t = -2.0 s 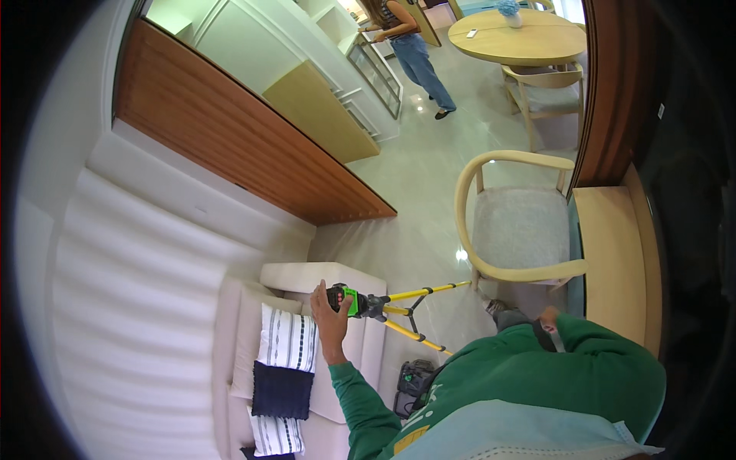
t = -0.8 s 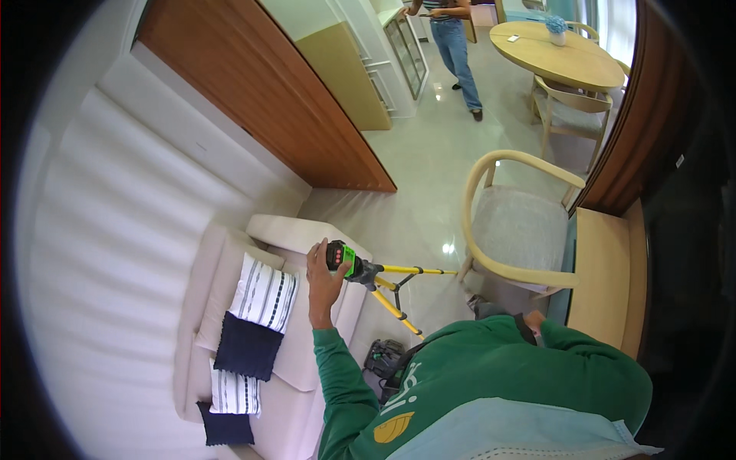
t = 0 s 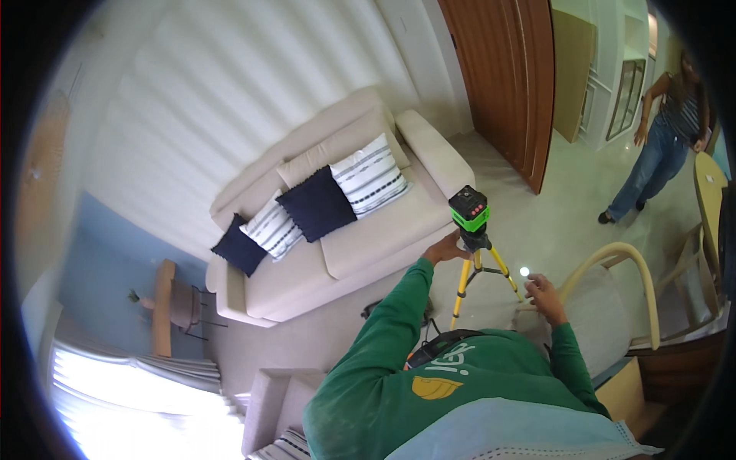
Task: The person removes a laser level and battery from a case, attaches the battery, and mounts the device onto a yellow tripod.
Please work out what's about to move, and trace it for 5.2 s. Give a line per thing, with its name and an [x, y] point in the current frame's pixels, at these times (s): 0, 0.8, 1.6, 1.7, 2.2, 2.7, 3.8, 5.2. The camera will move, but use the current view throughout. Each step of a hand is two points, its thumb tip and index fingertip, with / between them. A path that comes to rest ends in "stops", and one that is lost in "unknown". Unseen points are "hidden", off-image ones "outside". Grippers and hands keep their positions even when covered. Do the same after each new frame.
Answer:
green and black laser level: [469, 208] [459, 229] [435, 274] [444, 268] [454, 255] [438, 275] [407, 380] [473, 308]
yellow tripod: [478, 258] [479, 272] [470, 306] [474, 307] [478, 299] [471, 308] [453, 343] [456, 320]
left hand: [473, 259]/[468, 229] [474, 276]/[468, 257] [468, 292]/[455, 275] [474, 289]/[460, 273] [480, 282]/[465, 266] [468, 295]/[456, 280] [452, 371]/[430, 357] [493, 322]/[482, 304]
right hand: [529, 285]/[530, 280] [535, 295]/[533, 293] [465, 289]/[459, 255] [466, 281]/[459, 246] [477, 262]/[468, 235] [464, 294]/[455, 274] [461, 374]/[442, 362] [508, 322]/[492, 286]

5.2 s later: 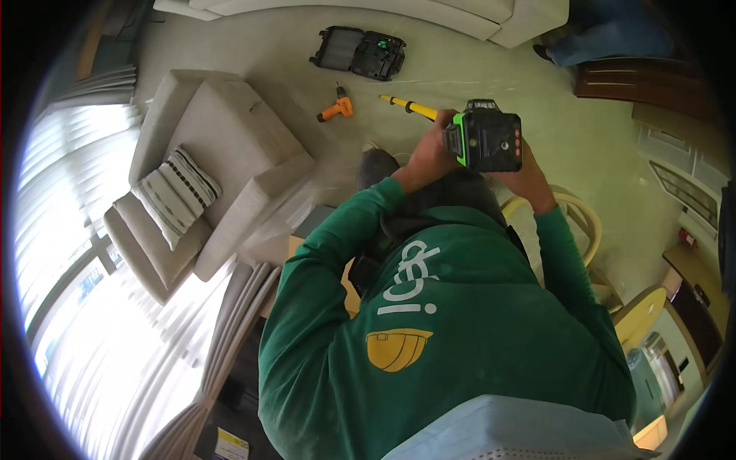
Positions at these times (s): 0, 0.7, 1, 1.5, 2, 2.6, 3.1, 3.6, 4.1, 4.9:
green and black laser level: [488, 139] [493, 130] [493, 130] [493, 130] [493, 130] [493, 130] [493, 130] [493, 130] [493, 130] [491, 120]
yellow tripod: [428, 112] [455, 123] stops
black battery pack: hidden hidden hidden [387, 59] [366, 57] [356, 74] [342, 98] [375, 182] [479, 187] [529, 154]
left hand: [465, 152]/[474, 126] [328, 153]/[324, 140] [318, 177]/[314, 171] [305, 175]/[303, 172] [306, 171]/[305, 168] [306, 173]/[305, 167] [318, 152]/[308, 136] [382, 196]/[383, 175] [413, 135]/[415, 108] [473, 133]/[476, 60]
right hand: [481, 170]/[498, 122] [368, 123]/[372, 130] [371, 85]/[386, 86] [390, 51]/[400, 42] [365, 58]/[372, 50] [365, 54]/[376, 42] [353, 98]/[340, 107] [390, 178]/[382, 186] [484, 196]/[478, 183] [541, 159]/[525, 141]

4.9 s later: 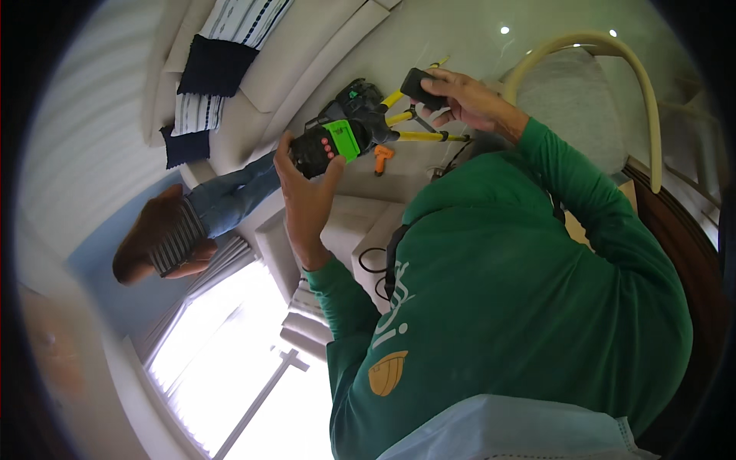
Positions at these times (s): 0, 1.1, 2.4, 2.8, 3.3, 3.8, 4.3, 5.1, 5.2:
green and black laser level: [325, 147] [331, 138] [333, 136] [330, 139] [336, 129] [344, 138] [329, 144] [336, 159] [335, 159]
black battery pack: [423, 89] [381, 88] [376, 107] [393, 109] [426, 130] [419, 154] [403, 165] [380, 159] [374, 159]
left hand: [338, 159]/[287, 133] [334, 182]/[308, 118] [351, 165]/[303, 116] [340, 168]/[297, 126] [346, 154]/[288, 118] [336, 163]/[308, 117] [309, 115]/[301, 130] [351, 175]/[324, 128] [347, 172]/[322, 129]
right hand: [426, 83]/[414, 82] [383, 95]/[371, 86] [381, 104]/[374, 107] [402, 105]/[388, 113] [432, 128]/[419, 132] [422, 157]/[411, 152] [403, 170]/[398, 153] [379, 164]/[379, 151] [373, 167]/[374, 151]

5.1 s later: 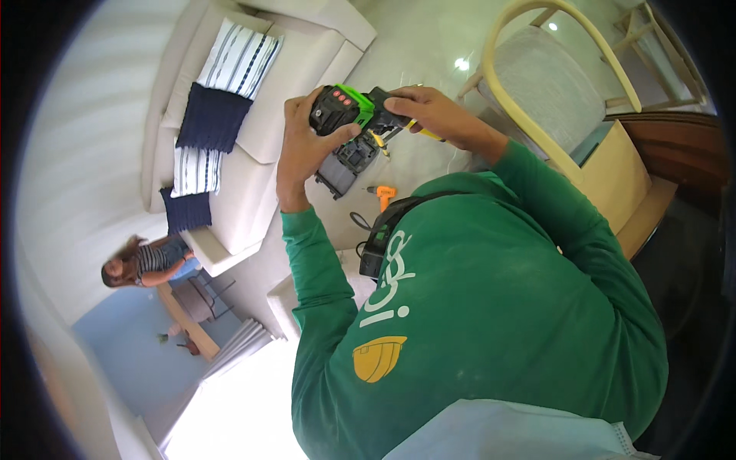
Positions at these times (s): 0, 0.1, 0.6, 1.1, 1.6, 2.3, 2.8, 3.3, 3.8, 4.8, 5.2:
green and black laser level: [340, 110] [339, 112] [338, 108] [340, 114] [341, 117] [342, 120] [344, 132] [342, 127] [352, 123] [342, 140] [342, 141]
yellow tripod: [393, 127] [393, 127] [393, 127] [393, 127] [393, 127] [393, 127] [393, 127] [393, 127] [418, 138] [411, 153] [416, 153]
black battery pack: [388, 107] [381, 109] [377, 106] [369, 103] [364, 104] [363, 106] [367, 117] [364, 111] [376, 107] [369, 125] [370, 128]
left hand: [359, 131]/[324, 89] [354, 131]/[322, 91] [359, 126]/[325, 91] [362, 131]/[326, 96] [360, 143]/[330, 97] [360, 147]/[330, 99] [361, 158]/[333, 107] [355, 162]/[304, 123] [395, 133]/[378, 124] [391, 150]/[374, 147] [388, 149]/[373, 143]
right hand: [389, 103]/[384, 108] [383, 107]/[380, 109] [373, 109]/[375, 103] [375, 121]/[368, 95] [374, 130]/[344, 85] [389, 118]/[371, 76] [400, 130]/[386, 101] [393, 143]/[373, 96] [386, 141]/[356, 94] [373, 164]/[346, 119] [371, 166]/[342, 121]

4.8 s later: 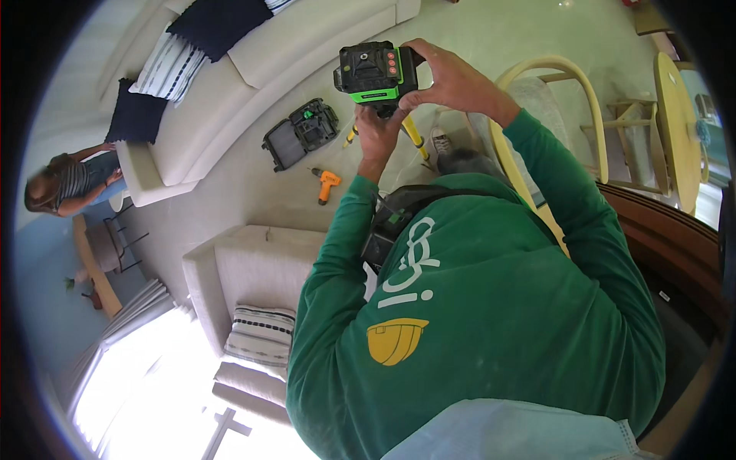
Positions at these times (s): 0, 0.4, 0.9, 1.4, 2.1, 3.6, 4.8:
green and black laser level: [371, 72] [373, 72] [370, 76] [387, 66] [384, 65] [392, 60] [413, 41]
yellow tripod: [408, 127] [414, 130] [404, 131] [407, 129] [411, 124] [412, 122] [381, 121]
black battery pack: [408, 70] [410, 72] [406, 69] [424, 65] [422, 65] [430, 57] [447, 52]
left hand: [409, 108]/[390, 99] [406, 106]/[391, 94] [396, 108]/[382, 89] [409, 103]/[403, 93] [396, 96]/[399, 89] [402, 96]/[402, 84] [429, 91]/[403, 68]
right hand: [406, 103]/[399, 50] [409, 102]/[399, 48] [405, 97]/[388, 46] [412, 93]/[413, 44] [417, 89]/[410, 41] [420, 80]/[424, 34] [432, 61]/[432, 27]

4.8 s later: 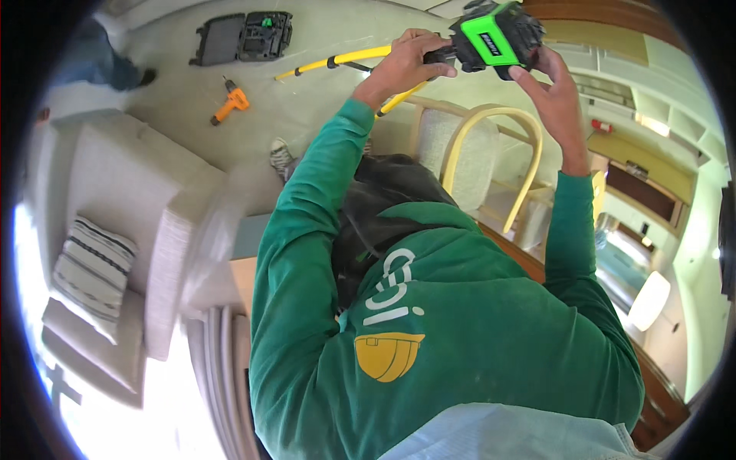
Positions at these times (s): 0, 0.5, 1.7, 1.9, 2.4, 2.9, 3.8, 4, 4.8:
green and black laser level: [497, 38] [512, 14] [522, 40] [517, 48] [514, 44] [509, 43] [515, 46] [512, 44] [503, 33]
yellow tripod: [374, 67] [383, 61] [392, 65] [387, 64] [392, 63] [396, 63] [397, 71] [389, 65] [394, 60]
black battery pack: [513, 69] [526, 45] [510, 20] [506, 15] [504, 9] [501, 9] [505, 13] [500, 23] [493, 21]
left hand: [455, 78]/[447, 43] [470, 52]/[460, 25] [492, 72]/[475, 24] [488, 69]/[469, 21] [480, 64]/[460, 27] [494, 110]/[477, 63] [468, 74]/[471, 27] [479, 76]/[463, 30] [428, 74]/[411, 52]
right hand: [512, 68]/[528, 48] [522, 45]/[548, 29] [516, 50]/[528, 2] [515, 34]/outside [529, 23]/[529, 21] [526, 19]/[528, 27] [518, 72]/[520, 9] [513, 48]/[530, 18] [535, 20]/[532, 11]

